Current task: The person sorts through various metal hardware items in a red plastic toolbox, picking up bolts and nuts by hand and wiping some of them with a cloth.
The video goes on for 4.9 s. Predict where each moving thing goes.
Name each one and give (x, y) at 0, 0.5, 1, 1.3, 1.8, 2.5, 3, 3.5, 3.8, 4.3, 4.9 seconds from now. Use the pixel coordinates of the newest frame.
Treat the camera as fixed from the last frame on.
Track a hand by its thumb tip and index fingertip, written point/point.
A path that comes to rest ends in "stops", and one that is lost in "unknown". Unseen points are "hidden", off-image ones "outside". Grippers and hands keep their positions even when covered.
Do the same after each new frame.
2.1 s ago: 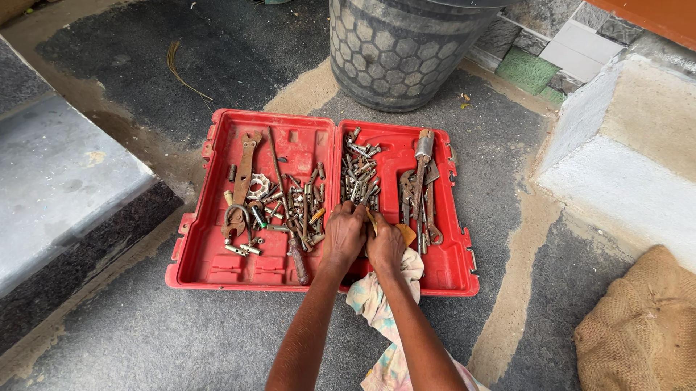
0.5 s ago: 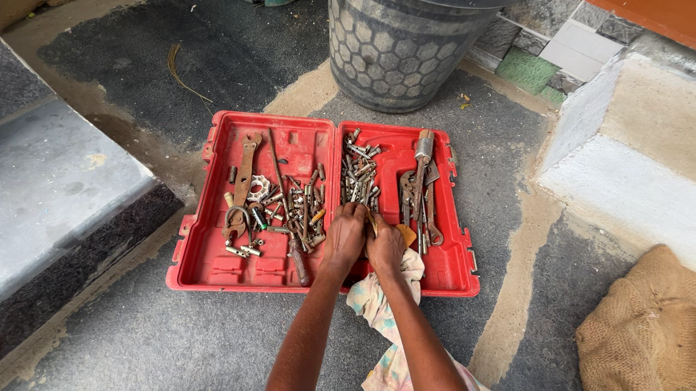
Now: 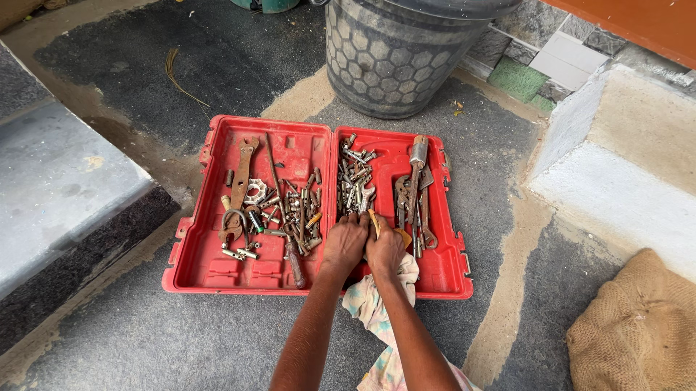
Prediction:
rusty open-end wrench: (364, 205) (376, 205) (385, 209) (374, 208) (376, 209) stops
left hand: (353, 235)/(360, 214) (359, 229)/(365, 209) (363, 224)/(363, 208) (363, 205)/(350, 193) (362, 206)/(351, 196) (369, 212)/(358, 208) (369, 212)/(358, 213) stops
right hand: (374, 228)/(378, 217) (374, 227)/(380, 215) (379, 228)/(383, 214) (360, 234)/(364, 221) (367, 236)/(371, 218) (368, 231)/(373, 219) (369, 223)/(373, 211) (367, 221)/(372, 214) (367, 225)/(373, 214) stops

